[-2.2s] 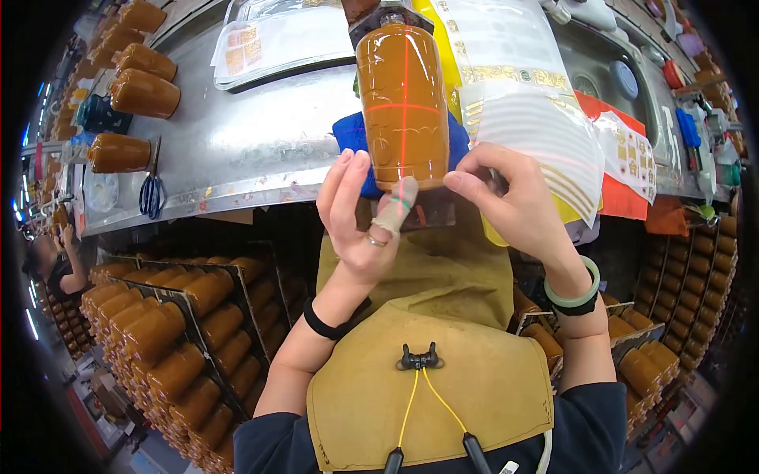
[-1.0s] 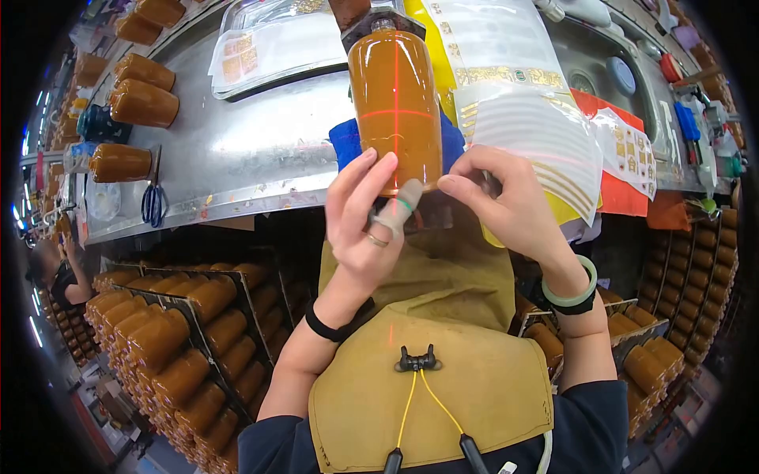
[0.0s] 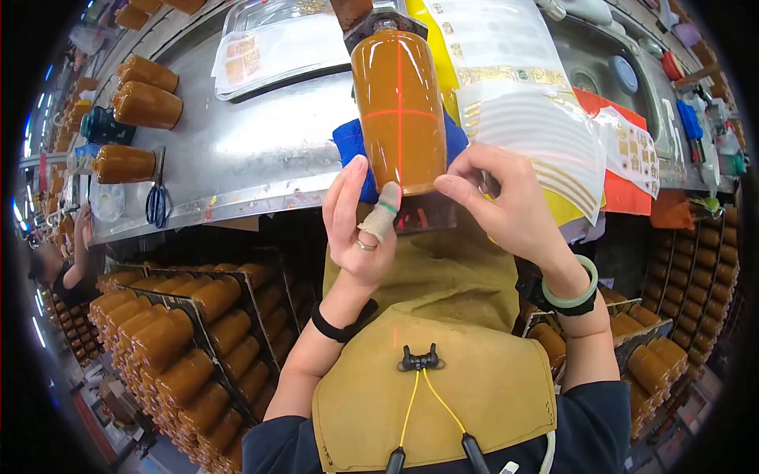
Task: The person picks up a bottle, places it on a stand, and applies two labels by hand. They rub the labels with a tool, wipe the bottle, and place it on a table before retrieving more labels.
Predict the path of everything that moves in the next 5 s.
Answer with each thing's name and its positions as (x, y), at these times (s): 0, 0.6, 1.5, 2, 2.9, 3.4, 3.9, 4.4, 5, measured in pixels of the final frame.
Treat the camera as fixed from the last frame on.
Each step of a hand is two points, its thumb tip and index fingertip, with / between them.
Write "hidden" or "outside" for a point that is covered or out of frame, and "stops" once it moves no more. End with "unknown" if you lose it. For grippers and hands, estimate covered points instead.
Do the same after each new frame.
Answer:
clear label with green round logo: hidden hidden hidden hidden hidden hidden (379, 151) (408, 156) (410, 153)
dark flat scraper card: (489, 184) (493, 170) hidden hidden hidden hidden hidden (496, 145) (487, 143)
left hand: (388, 186)/(376, 171) (387, 185)/(381, 174) (425, 196)/(403, 152) (430, 183)/(441, 161) (410, 182)/(368, 118) (395, 183)/(354, 125) (339, 174)/(325, 70) (368, 157)/(359, 132) (366, 152)/(361, 133)
right hand: (445, 182)/(457, 183) (451, 167)/(462, 161) (455, 154)/(450, 167) (483, 110)/(479, 108) (567, 39)/(564, 38) (569, 50)/(578, 53) (390, 107)/(394, 114) (450, 150)/(457, 150) (448, 142)/(446, 144)

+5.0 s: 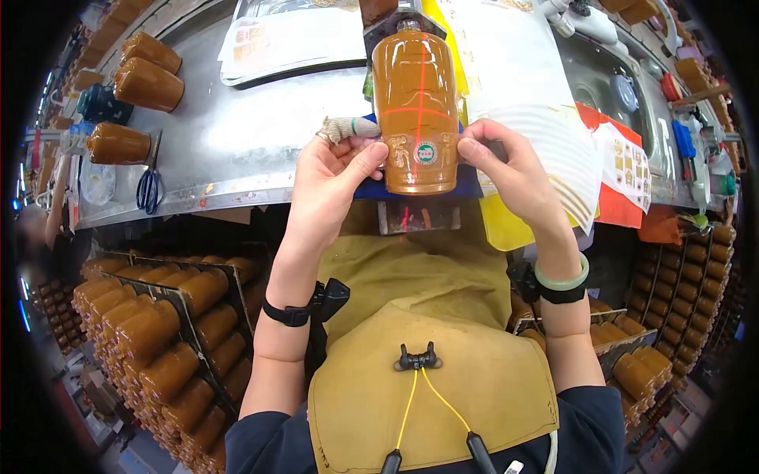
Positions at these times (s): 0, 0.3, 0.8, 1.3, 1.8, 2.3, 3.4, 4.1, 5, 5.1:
clear label with green round logo: (423, 153) (424, 153) (423, 153) (423, 153) (424, 154) (424, 154) (409, 153) (399, 155) (432, 152) (432, 152)
dark flat scraper card: (498, 149) (498, 149) (497, 148) (497, 148) (497, 150) (488, 148) (507, 145) (494, 127) (474, 153) (490, 151)
right hand: (461, 145)/(457, 147) (463, 146)/(457, 148) (463, 145)/(458, 148) (463, 146)/(458, 149) (463, 147)/(459, 148) (495, 134)/(486, 119) (496, 133)/(500, 93) (505, 123)/(507, 98) (474, 146)/(471, 125) (496, 141)/(494, 124)

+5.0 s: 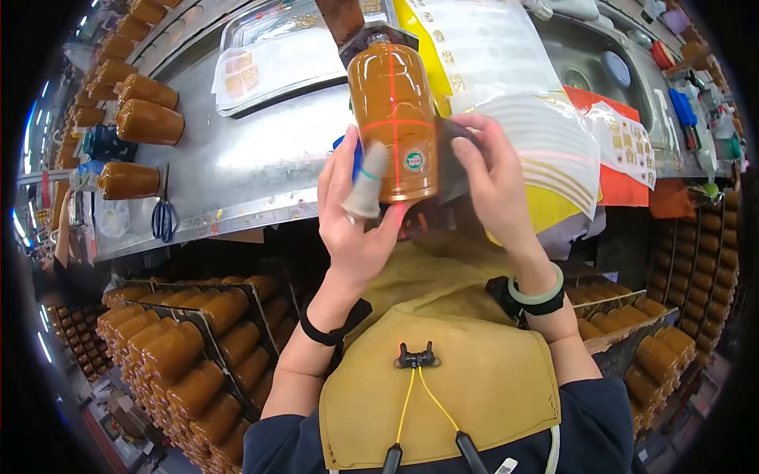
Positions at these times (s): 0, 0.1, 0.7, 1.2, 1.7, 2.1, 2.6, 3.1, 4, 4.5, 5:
clear label with green round logo: (413, 160) (414, 159) (414, 160) (432, 157) (420, 154) hidden hidden hidden (390, 166) (393, 162) (415, 162)
dark flat scraper card: (457, 154) (475, 150) (474, 156) (480, 157) (467, 167) (439, 169) (414, 158) (384, 145) (406, 144) (472, 73) (469, 96)
left hand: (399, 197)/(383, 148) (399, 197)/(399, 166) (437, 174)/(362, 111) (404, 192)/(362, 125) (431, 168)/(364, 101) (393, 147)/(367, 102) (444, 232)/(349, 129) (430, 189)/(348, 124) (403, 188)/(347, 131) (417, 194)/(415, 145) (396, 194)/(395, 173)
right hand: (454, 147)/(451, 127) (479, 139)/(476, 122) (484, 142)/(478, 123) (488, 142)/(483, 123) (474, 150)/(467, 133) (445, 150)/(439, 132) (419, 188)/(407, 173) (430, 152)/(405, 140) (436, 157)/(419, 148) (482, 84)/(480, 62) (480, 99)/(478, 74)

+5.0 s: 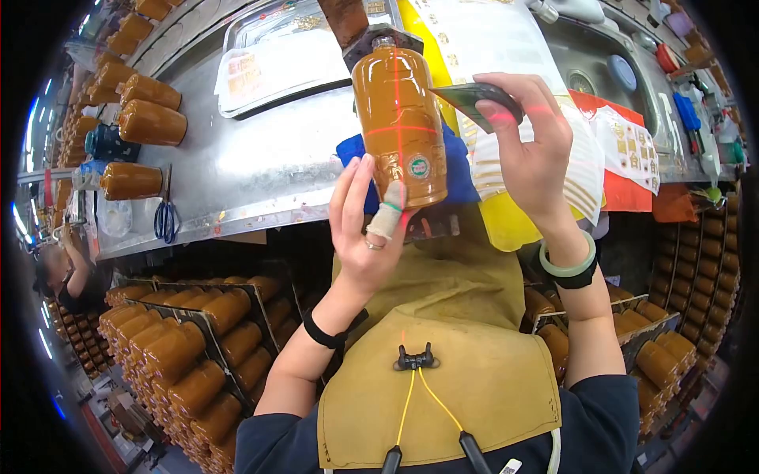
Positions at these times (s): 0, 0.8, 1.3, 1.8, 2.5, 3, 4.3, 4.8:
clear label with green round logo: (419, 167) (417, 168) (401, 169) (386, 171) (383, 170) (437, 163) (420, 170) (408, 168)
dark flat scraper card: (474, 102) (479, 108) (399, 169) (438, 109) (414, 182) (577, 97) hidden (444, 70)
left hand: (399, 200)/(399, 179) (442, 201)/(437, 162) (408, 192)/(359, 142) (414, 196)/(355, 137) (402, 195)/(351, 138) (431, 192)/(389, 121) (407, 200)/(361, 129) (403, 152)/(343, 85)
right hand: (485, 105)/(483, 79) (490, 110)/(490, 87) (430, 186)/(420, 180) (462, 112)/(447, 98) (441, 193)/(429, 193) (538, 96)/(559, 95) (564, 57)/(568, 54) (410, 84)/(397, 59)

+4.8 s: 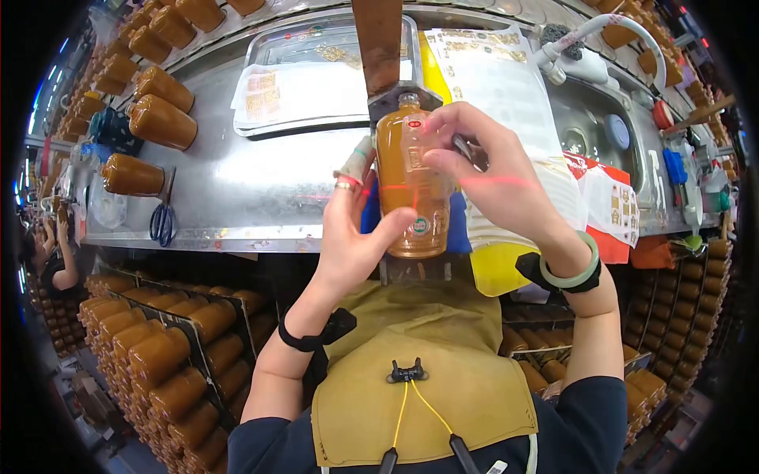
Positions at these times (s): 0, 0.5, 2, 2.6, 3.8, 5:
dark flat scraper card: (466, 147) (462, 123) (468, 159) (468, 158) (470, 180) (466, 169)
left hand: (420, 213)/(370, 137) (421, 182)/(390, 133) unknown
right hand: (435, 154)/(427, 129) (416, 126)/(424, 108) (425, 158)/(438, 118) (427, 157)/(439, 118) (425, 188)/(438, 148) (442, 188)/(442, 144)

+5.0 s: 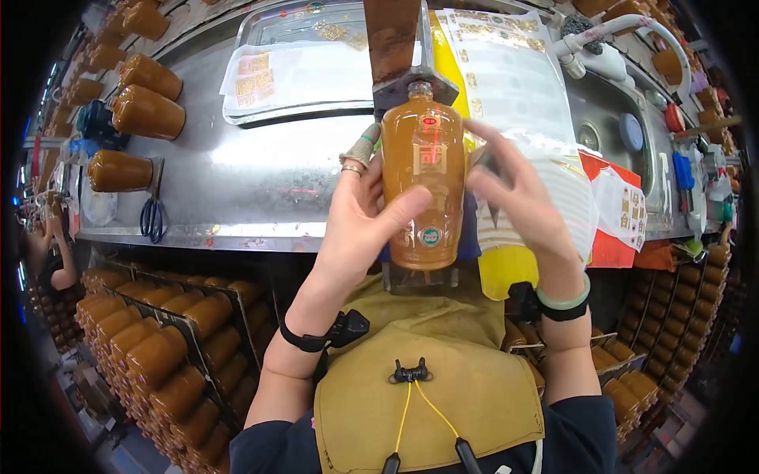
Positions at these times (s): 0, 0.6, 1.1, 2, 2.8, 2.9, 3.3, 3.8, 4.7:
clear label with gold text and red logo: (429, 152) (428, 154) (427, 148) (427, 155) (428, 161) (428, 161) hidden hidden (415, 173)
dark flat scraper card: (484, 172) (487, 117) (421, 172) (505, 142) (481, 125) (478, 124) (419, 138) (409, 153) (492, 150)
left hand: (433, 195)/(387, 126) (437, 191)/(390, 130) (413, 187)/(386, 130) (425, 189)/(392, 130) (419, 119)/(399, 89) (418, 116)/(400, 88) (336, 99)/(369, 85) (289, 144)/(328, 117) (262, 278)/(268, 264)
right hand: (457, 194)/(457, 140) (501, 119)/(495, 77) (468, 184)/(448, 168) (513, 142)/(514, 120) (436, 121)/(448, 108) (434, 123)/(446, 111) (448, 129)/(412, 80) (434, 160)/(428, 138) (506, 125)/(482, 87)

